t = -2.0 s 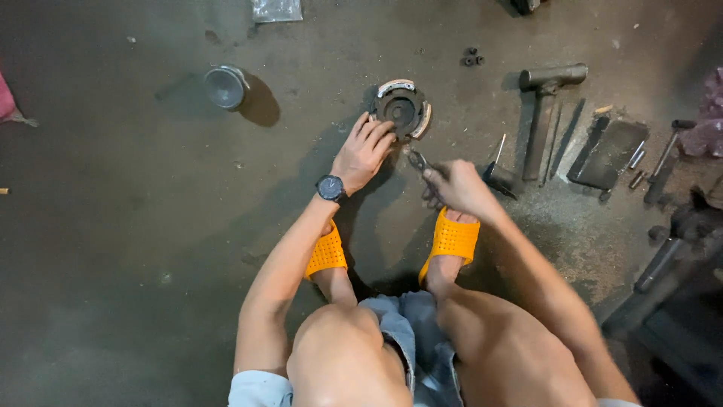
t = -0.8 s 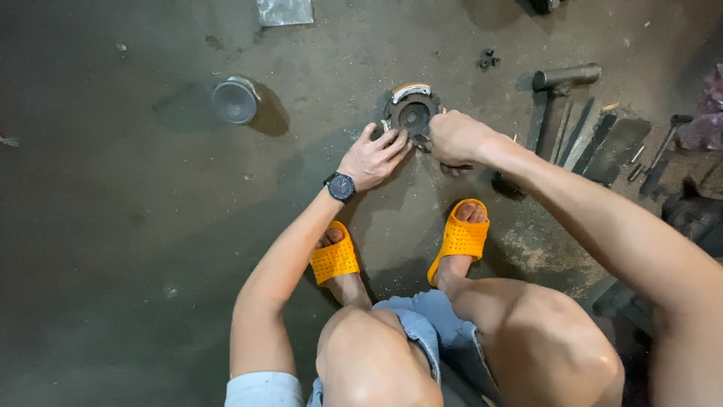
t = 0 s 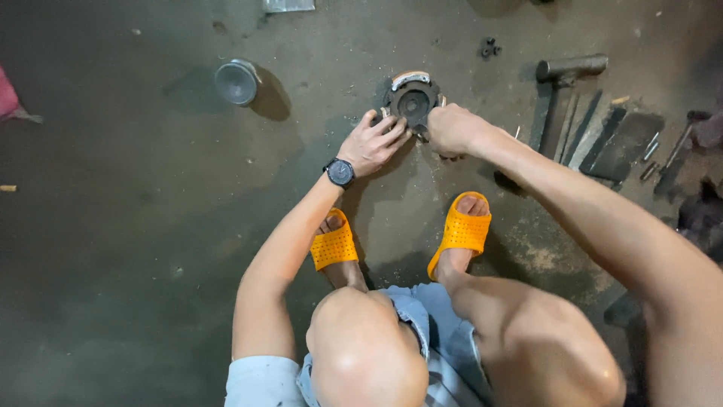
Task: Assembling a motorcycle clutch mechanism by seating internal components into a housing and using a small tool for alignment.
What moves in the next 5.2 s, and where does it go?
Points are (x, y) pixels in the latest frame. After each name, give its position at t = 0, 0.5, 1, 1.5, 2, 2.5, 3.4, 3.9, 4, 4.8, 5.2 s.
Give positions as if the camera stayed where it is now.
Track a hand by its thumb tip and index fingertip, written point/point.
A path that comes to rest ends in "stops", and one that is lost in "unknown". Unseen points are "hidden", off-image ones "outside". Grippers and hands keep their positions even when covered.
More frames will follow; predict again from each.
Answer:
metal pliers: (444, 153) (464, 170) (480, 189) (471, 167) (387, 125) (395, 129) (392, 132) (483, 162) (469, 174) (439, 154) (431, 141)
small dark clutch spring: hidden hidden hidden (396, 59) (364, 115) (377, 123) (376, 128) hidden hidden hidden hidden
left hand: (399, 139)/(407, 134) (402, 128)/(406, 115) (423, 49)/(411, 40) (411, 55)/(410, 52) (369, 116)/(364, 113) (382, 120)/(382, 118) (381, 128)/(378, 130) (358, 117)/(350, 108) (417, 124)/(393, 77) (413, 136)/(430, 59) (417, 135)/(426, 57)
right hand: (435, 131)/(443, 138) (462, 177)/(461, 186) (475, 194)/(467, 209) (469, 169)/(464, 189) (397, 134)/(403, 158) (399, 139)/(404, 155) (394, 141)/(398, 158) (467, 170)/(464, 184) (461, 182)/(454, 193) (433, 165)/(437, 179) (423, 150)/(429, 162)

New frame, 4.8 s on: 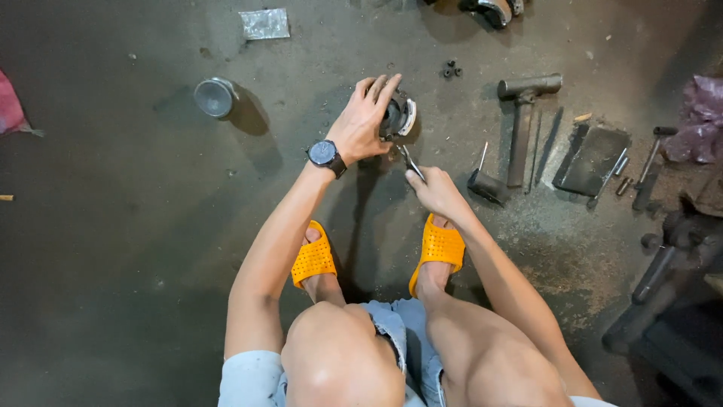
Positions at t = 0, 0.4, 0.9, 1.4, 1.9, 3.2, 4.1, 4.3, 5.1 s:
left hand: (387, 148)/(397, 76) (391, 147)/(393, 74) (296, 126)/(291, 125) (319, 121)/(320, 119) (384, 142)/(384, 139) (387, 153)/(384, 142) (370, 153)/(380, 148) stops
right hand: (407, 175)/(413, 189) (397, 161)/(404, 173) (397, 169)/(405, 183) (396, 168)/(404, 185) (399, 167)/(405, 182) (400, 165)/(404, 181) (404, 145)/(422, 150) (406, 144)/(423, 151) (411, 153)/(418, 159)

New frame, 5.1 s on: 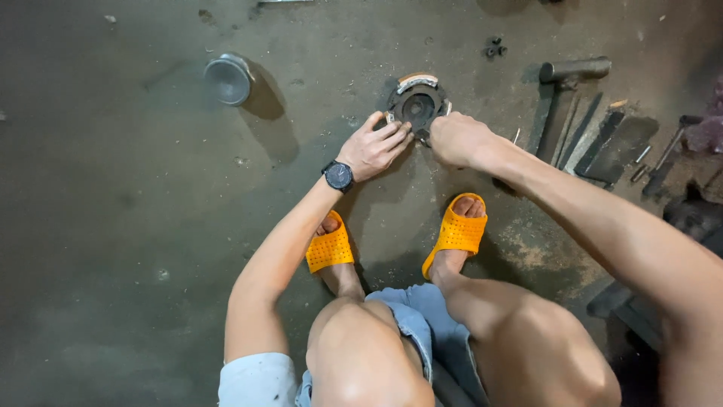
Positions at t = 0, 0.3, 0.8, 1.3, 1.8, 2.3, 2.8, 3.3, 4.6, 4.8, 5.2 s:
metal pliers: (441, 153) (437, 147) (450, 213) (461, 159) (382, 145) (388, 139) (389, 144) (482, 168) (439, 147) stops
small dark clutch spring: hidden hidden hidden (421, 86) (363, 131) (370, 133) (377, 137) hidden hidden hidden hidden
left hand: (402, 142)/(411, 137) (413, 141)/(418, 131) (415, 33)/(419, 36) (431, 86)/(426, 85) (367, 132)/(364, 130) (373, 135)/(373, 133) (378, 139)/(377, 141) (367, 106)/(360, 104) (417, 143)/(424, 78) (422, 141)/(421, 81) (334, 120)/(330, 120)
right hand: (440, 142)/(445, 146) (439, 150)/(452, 155) (442, 221)/(450, 230) (461, 169)/(457, 186) (383, 153)/(394, 173) (388, 150)/(398, 168) (392, 153)/(398, 175) (477, 173)/(468, 196) (431, 155)/(436, 171) (424, 154)/(429, 164) (422, 153)/(434, 172)

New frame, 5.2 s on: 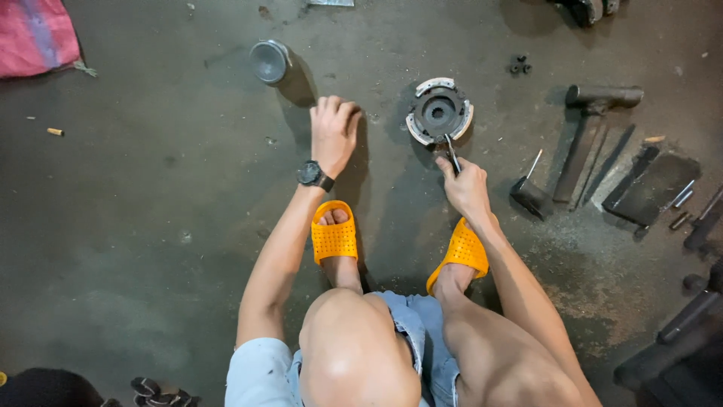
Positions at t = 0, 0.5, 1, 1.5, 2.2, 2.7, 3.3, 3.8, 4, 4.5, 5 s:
metal pliers: (453, 155) (449, 155) (448, 155) (448, 156) (448, 155) (466, 162) (475, 165) (466, 160) (460, 159) (465, 131) (502, 146)
left hand: (360, 113)/(356, 112) (394, 117)/(390, 109) (438, 133)/(432, 134) (439, 133)/(431, 132) (435, 144)/(432, 132) (425, 143)/(432, 136) (422, 142)/(429, 139) (421, 138)/(428, 136) (423, 137)/(427, 136) (425, 141)/(429, 137) (418, 149)/(431, 141)
right hand: (441, 159)/(451, 180) (438, 160)/(449, 180) (441, 160)/(449, 176) (439, 162)/(447, 176) (442, 160)/(449, 175) (464, 160)/(472, 171) (458, 137)/(473, 142) (460, 140)/(467, 155) (461, 142)/(468, 156) (469, 148)/(476, 154) (490, 169)/(518, 143)

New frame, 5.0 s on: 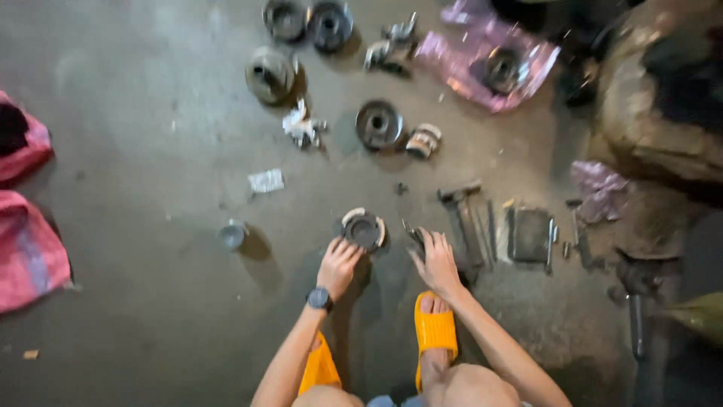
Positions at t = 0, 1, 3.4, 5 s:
round three-shoe clutch assembly: (363, 231) (356, 228) (378, 117) (378, 117)
left hand: (356, 257)/(362, 248) (275, 329)/(278, 325) (365, 275)/(370, 273) (260, 247)/(263, 242)
right hand: (411, 254)/(419, 230) (344, 251)/(353, 208) unknown

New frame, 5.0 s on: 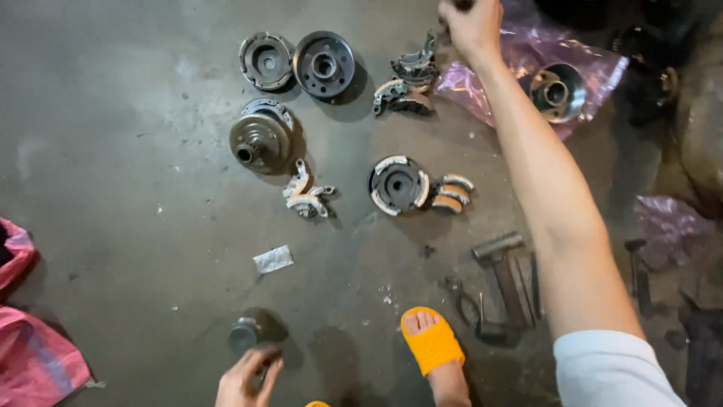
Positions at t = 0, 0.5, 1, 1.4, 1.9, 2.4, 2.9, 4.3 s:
clear plastic bag with a round metal part: hidden hidden outside (325, 155) (272, 249) (271, 254) (282, 276) (287, 302)

